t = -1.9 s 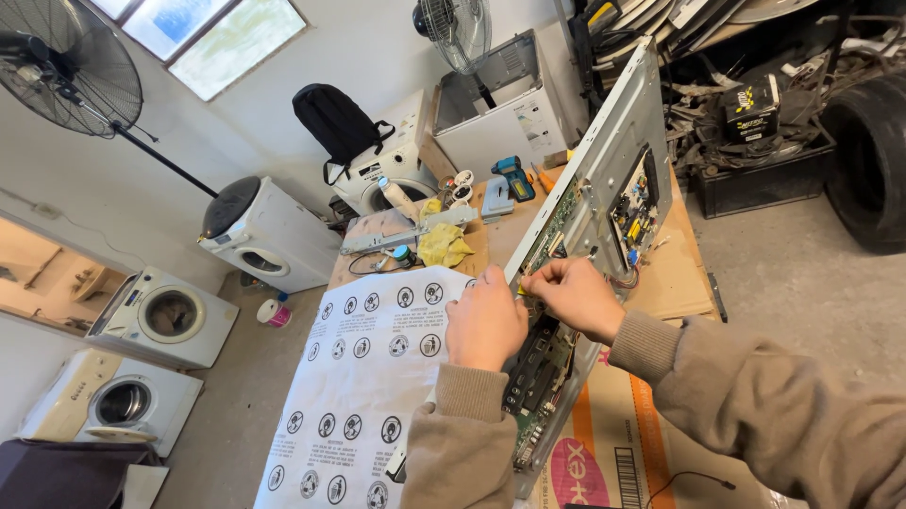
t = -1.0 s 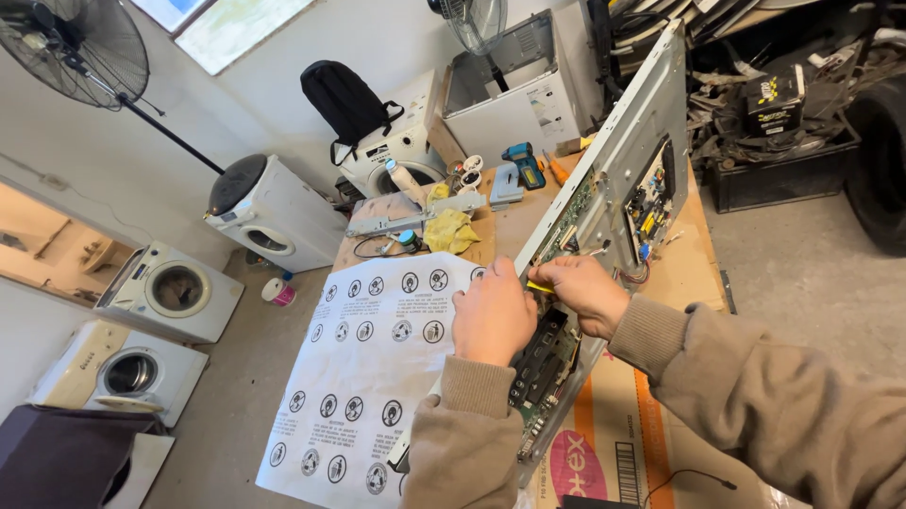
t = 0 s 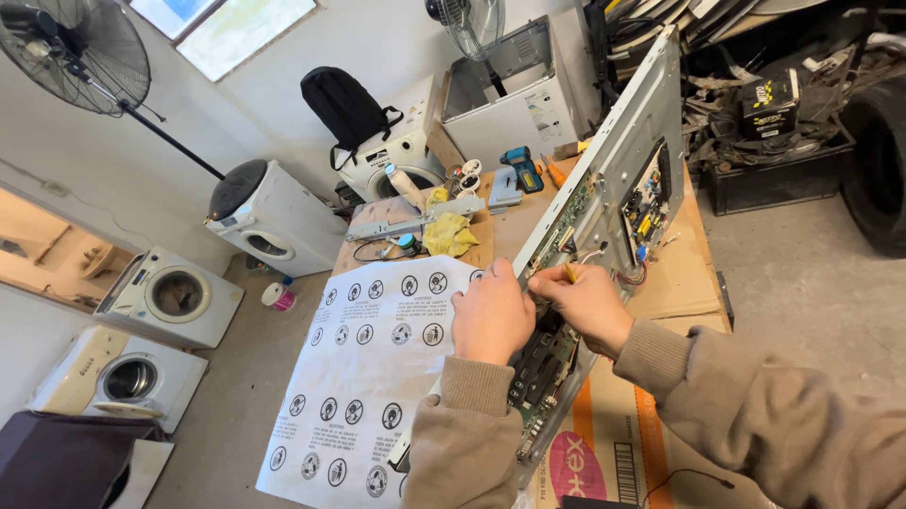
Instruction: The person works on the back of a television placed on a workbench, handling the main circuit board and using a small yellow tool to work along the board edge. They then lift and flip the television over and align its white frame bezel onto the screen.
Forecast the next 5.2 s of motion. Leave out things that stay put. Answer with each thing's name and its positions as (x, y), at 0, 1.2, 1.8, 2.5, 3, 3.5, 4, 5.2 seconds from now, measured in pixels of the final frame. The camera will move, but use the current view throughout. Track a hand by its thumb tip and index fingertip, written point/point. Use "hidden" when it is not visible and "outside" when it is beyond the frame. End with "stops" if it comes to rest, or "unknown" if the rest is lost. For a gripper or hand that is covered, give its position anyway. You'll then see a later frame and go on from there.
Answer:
flat-screen television panel: (592, 257) (586, 256) (585, 257) (583, 259) (584, 261) (582, 260) (582, 261) (596, 281)
small yellow pry tool: (571, 273) (559, 292) (557, 288) (563, 291) (563, 265) (556, 291) (556, 295) (726, 411)
left hand: (523, 297)/(504, 281) (521, 299)/(501, 280) (520, 299)/(499, 281) (518, 296)/(497, 281) (516, 296)/(495, 283) (516, 292)/(494, 283) (515, 295)/(493, 286) (509, 278)/(502, 271)
right hand: (533, 283)/(533, 285) (528, 273)/(538, 280) (528, 274)/(544, 277) (532, 272)/(550, 281) (527, 272)/(532, 287) (524, 273)/(527, 287) (527, 274)/(541, 282) (709, 423)/(715, 410)

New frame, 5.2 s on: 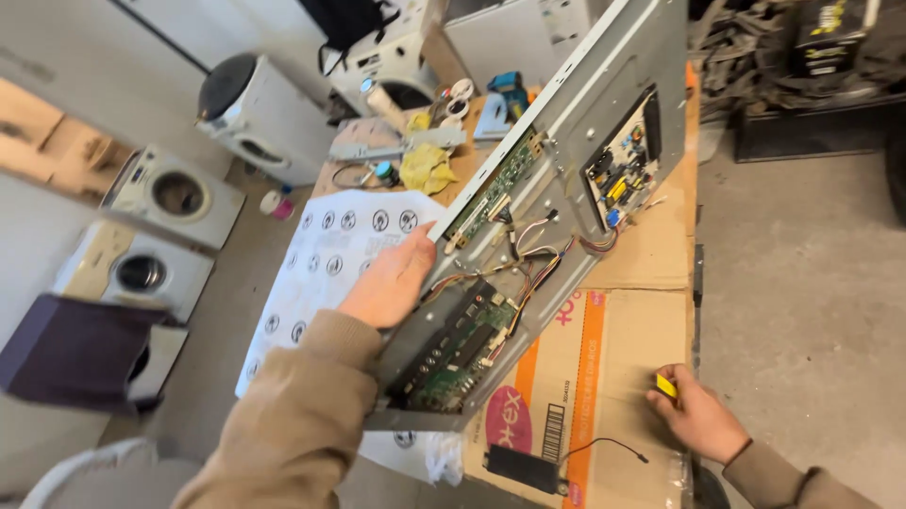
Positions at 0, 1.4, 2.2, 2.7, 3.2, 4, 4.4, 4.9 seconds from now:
flat-screen television panel: (531, 247) (508, 309) (520, 246) (535, 229) (534, 222) (525, 210) (526, 208) (529, 196)
small yellow pry tool: (665, 386) (676, 498) hidden hidden hidden (558, 124) (553, 130) (566, 111)
left hand: (425, 237)/(436, 223) (448, 281)/(422, 268) (444, 249)/(414, 233) (438, 237)/(420, 223) (439, 251)/(420, 217) (442, 234)/(412, 206) (451, 230)/(413, 203) (461, 228)/(415, 204)
right hand: (645, 395)/(656, 382) (676, 508)/(671, 486) unknown

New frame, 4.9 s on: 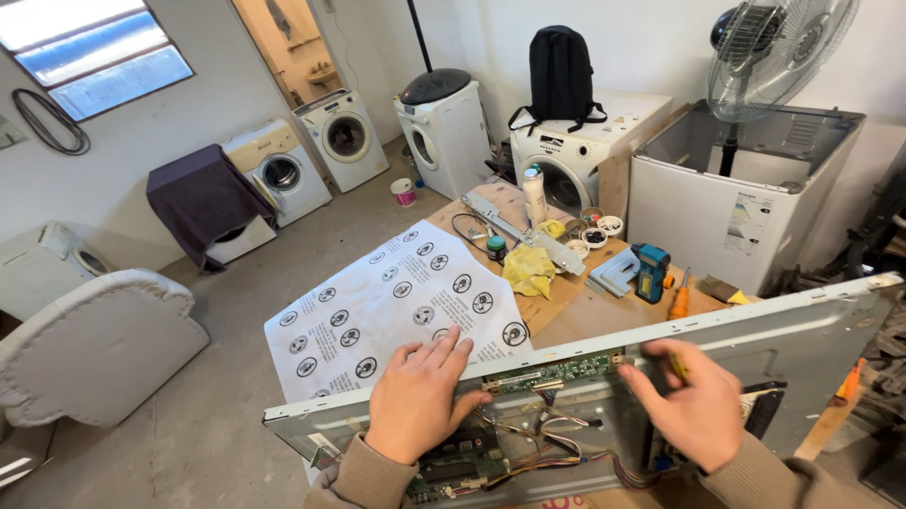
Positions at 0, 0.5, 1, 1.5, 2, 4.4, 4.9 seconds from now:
flat-screen television panel: (573, 424) (568, 410) (529, 414) (522, 415) (526, 413) hidden hidden
small yellow pry tool: (677, 366) (515, 406) (517, 420) (510, 423) (520, 430) (903, 377) (692, 274)
left hand: (486, 398)/(463, 341) (487, 394)/(459, 335) (498, 440)/(456, 333) (499, 440)/(451, 335) (478, 421)/(458, 347) unknown
right hand: (627, 369)/(651, 349) (504, 414)/(502, 386) (509, 409)/(495, 386) (497, 402)/(491, 385) (503, 396)/(502, 391) outside (702, 281)/(695, 271)

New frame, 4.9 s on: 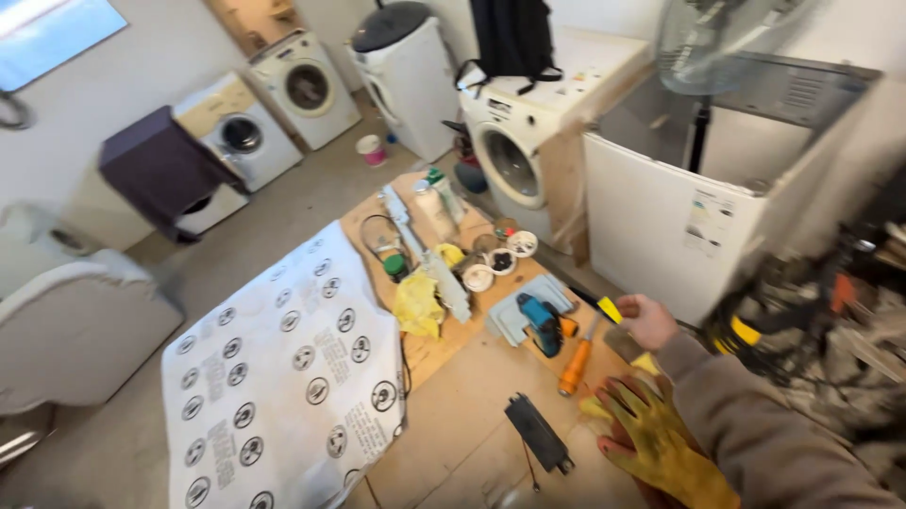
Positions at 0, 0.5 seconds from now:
small yellow pry tool: (609, 310) (511, 271)
right hand: (617, 320)/(615, 304) (518, 270)/(517, 268)

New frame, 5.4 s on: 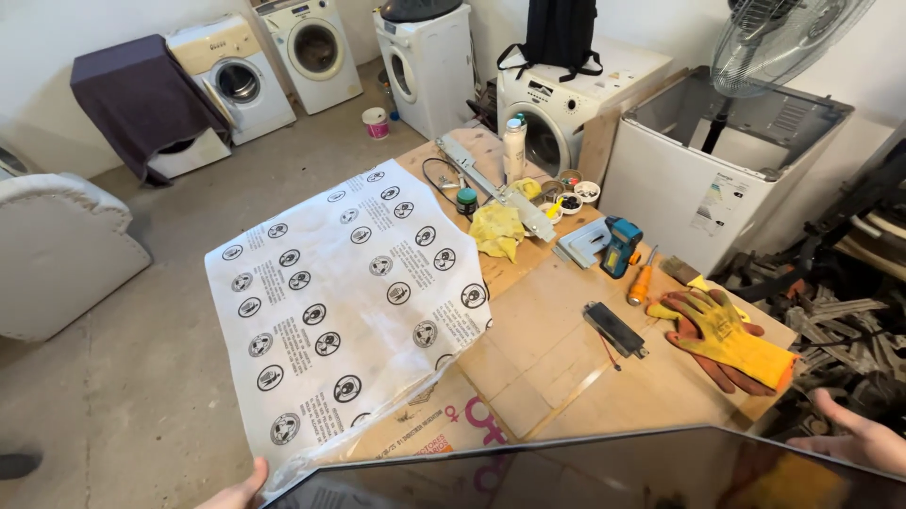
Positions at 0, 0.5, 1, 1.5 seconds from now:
flat-screen television panel: hidden (554, 417) (486, 420) (503, 413)

